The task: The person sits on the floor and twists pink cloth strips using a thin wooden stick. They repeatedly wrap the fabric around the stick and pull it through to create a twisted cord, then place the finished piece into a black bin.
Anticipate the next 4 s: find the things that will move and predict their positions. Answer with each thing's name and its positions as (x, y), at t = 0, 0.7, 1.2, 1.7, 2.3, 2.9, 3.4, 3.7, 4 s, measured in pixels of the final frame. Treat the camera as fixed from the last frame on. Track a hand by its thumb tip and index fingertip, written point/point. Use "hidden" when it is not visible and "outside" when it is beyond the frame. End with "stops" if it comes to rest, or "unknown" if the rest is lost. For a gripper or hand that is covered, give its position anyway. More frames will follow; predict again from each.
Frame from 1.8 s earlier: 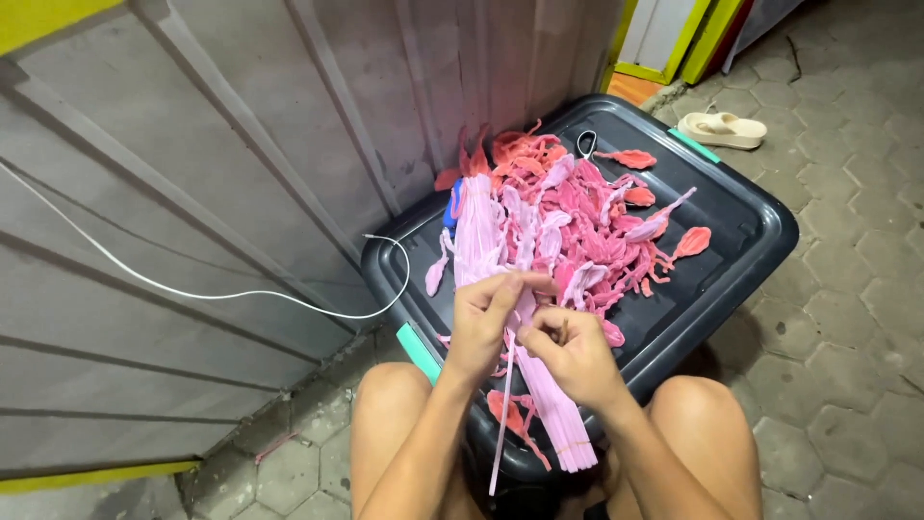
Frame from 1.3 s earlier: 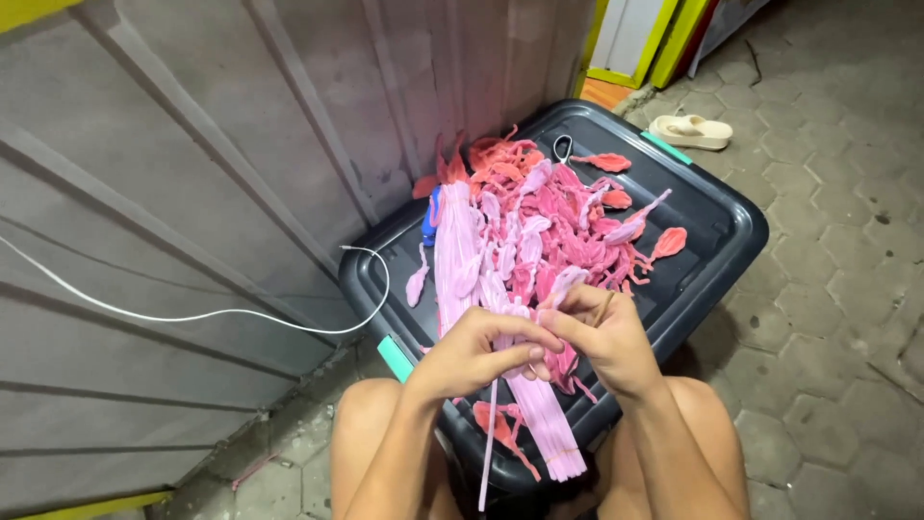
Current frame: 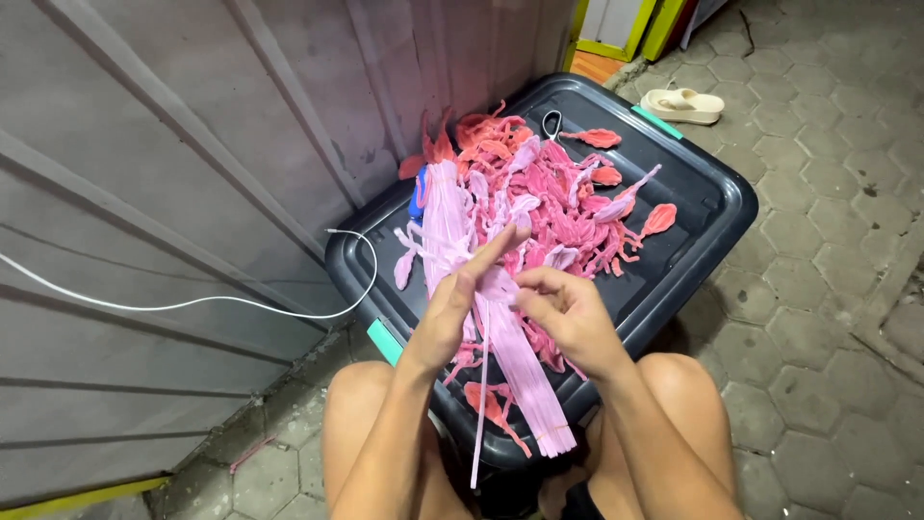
light pink pipe-cleaner petal: (500, 283) (520, 249) (512, 260) (509, 261) (527, 270) (511, 264) (525, 249) (522, 259) (530, 269)
left hand: (469, 271)/(518, 225) (497, 266)/(401, 224) (518, 276)/(515, 270) (514, 274)/(519, 280) (525, 276)/(533, 288) (514, 279)/(505, 294) (503, 267)/(496, 266) (508, 268)/(513, 275) (524, 280)/(531, 286)
right hand: (521, 291)/(509, 280) (546, 262)/(540, 266) (530, 276)/(531, 269) (528, 279)/(527, 278) (544, 281)/(545, 283) (517, 284)/(518, 292) (544, 266)/(542, 277) (530, 277)/(532, 285) (527, 295)/(535, 307)

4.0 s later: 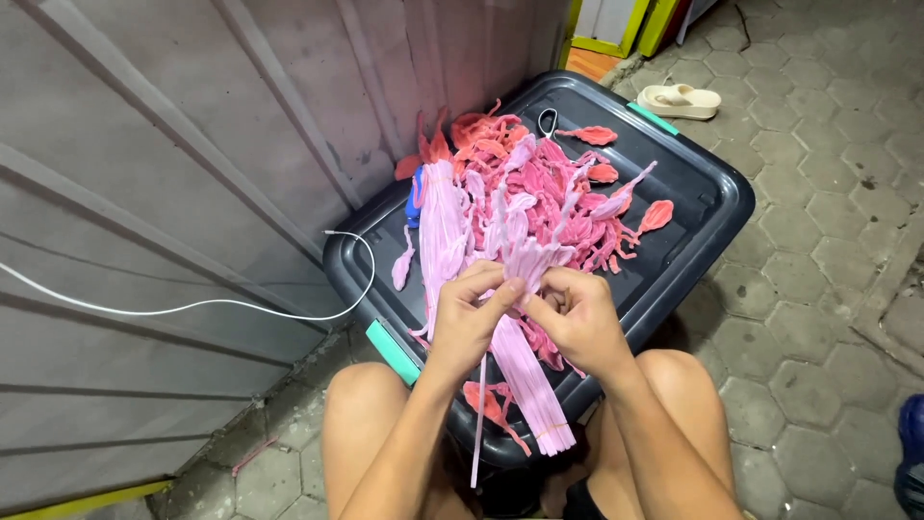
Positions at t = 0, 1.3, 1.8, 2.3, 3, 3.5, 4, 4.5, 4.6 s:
light pink pipe-cleaner petal: (525, 269) (528, 285) (542, 285) (528, 298) (508, 282) (510, 286) (522, 287) (515, 307) (513, 318)
left hand: (520, 280)/(527, 286) (546, 312)/(537, 326) (543, 311)/(515, 341) (538, 332)/(519, 359) (491, 282)/(493, 292) (477, 276)/(518, 262) (520, 298)/(524, 273) (530, 353)/(545, 341) (525, 362)/(546, 346)
right hand: (524, 295)/(531, 306) (551, 267)/(555, 264) (627, 232)/(599, 243) (607, 225)/(583, 245) (521, 280)/(523, 290) (506, 308)/(515, 318) (526, 282)/(532, 282) (518, 293)/(523, 295) (509, 306)/(514, 304)

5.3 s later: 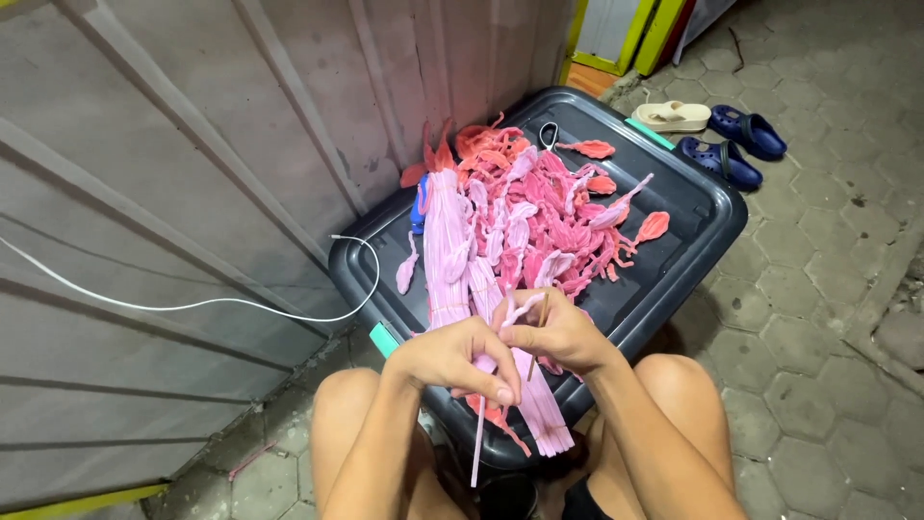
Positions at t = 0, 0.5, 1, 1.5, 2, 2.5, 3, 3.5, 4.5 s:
light pink pipe-cleaner petal: (508, 321) (508, 281) (503, 279) (495, 278) (480, 272) (495, 292) (500, 288) (482, 303) (483, 279)
left hand: (513, 400)/(525, 390) (519, 291)/(513, 259) (514, 275)/(512, 261) (506, 275)/(505, 263) (490, 269)/(485, 256) (514, 289)/(511, 277) (519, 288)/(520, 277) (498, 314)/(497, 289) (467, 266)/(483, 254)
right hand: (497, 337)/(493, 328) (532, 279)/(536, 274) (528, 272)/(531, 258) (559, 264)/(551, 262) (536, 282)/(534, 289) (511, 270)/(514, 272) (522, 283)/(520, 286) (510, 313)/(509, 316) (500, 291)/(500, 291)

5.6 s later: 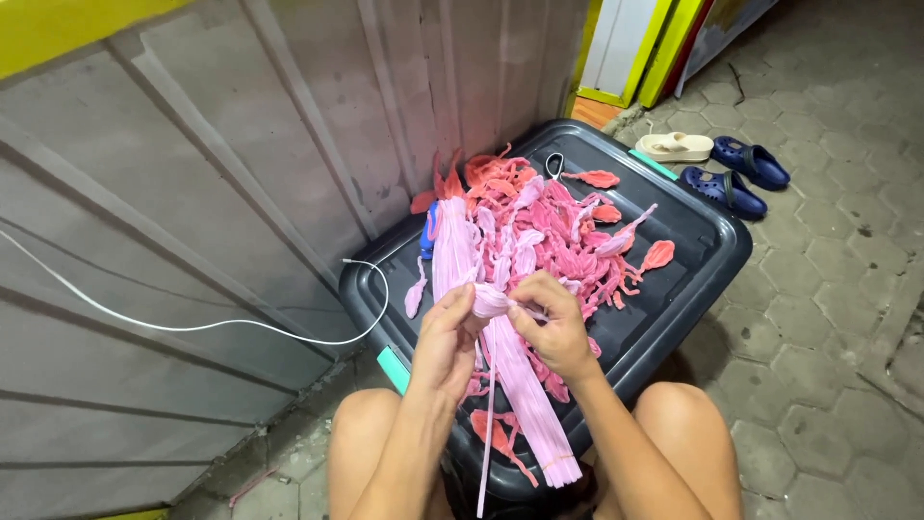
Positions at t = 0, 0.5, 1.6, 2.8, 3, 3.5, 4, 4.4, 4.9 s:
light pink pipe-cleaner petal: (491, 300) (496, 303) (593, 264) stops
single pink pipe cleaner: (488, 423) (488, 423) (486, 417) (498, 414) (487, 401) (523, 407) (563, 346) (537, 381) (489, 350)
small bunch of pink pipe cleaners: hidden hidden hidden (559, 319) (536, 333) (532, 371) (556, 332) (534, 375) (512, 375)
left hand: (471, 286)/(481, 286) (475, 283)/(487, 287) (505, 339)/(511, 333) (496, 328)/(484, 307) (501, 327)/(495, 309) (517, 333)/(515, 328) (500, 304)/(494, 292) (487, 298)/(483, 294) (432, 283)/(458, 280)
right hand: (506, 304)/(505, 304) (515, 312)/(513, 314) (525, 349)/(532, 349) (559, 305)/(562, 303) (539, 318)/(533, 299) (526, 323)/(525, 328) (549, 297)/(538, 269) (501, 325)/(497, 321) (494, 355)/(500, 364)

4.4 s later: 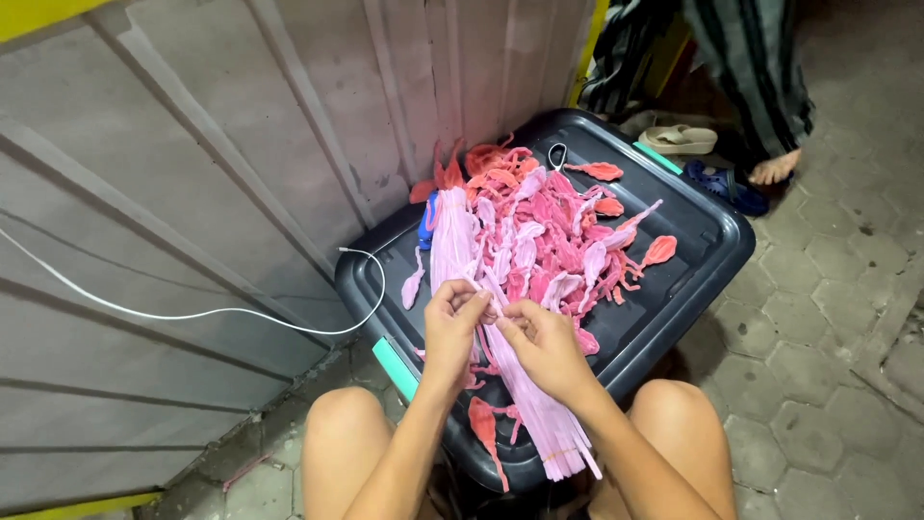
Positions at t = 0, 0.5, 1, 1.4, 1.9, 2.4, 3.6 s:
single pink pipe cleaner: (534, 378) (486, 346) (484, 371) (478, 367) (482, 367) (489, 365) (453, 344)
small bunch of pink pipe cleaners: (531, 373) (509, 373) (540, 402) (530, 370) (508, 359) (497, 359) (455, 348)
left hand: (485, 293)/(481, 289) (430, 277)/(456, 274) (423, 275)/(445, 276) (442, 276)/(462, 269) (437, 277)/(459, 266) (448, 280)/(467, 290) (409, 275)/(421, 286)
right hand: (500, 321)/(495, 317) (491, 352)/(497, 361) (495, 347)/(487, 339) (519, 316)/(513, 306) (501, 333)/(494, 330) (491, 338)/(490, 331) (472, 374)/(484, 383)

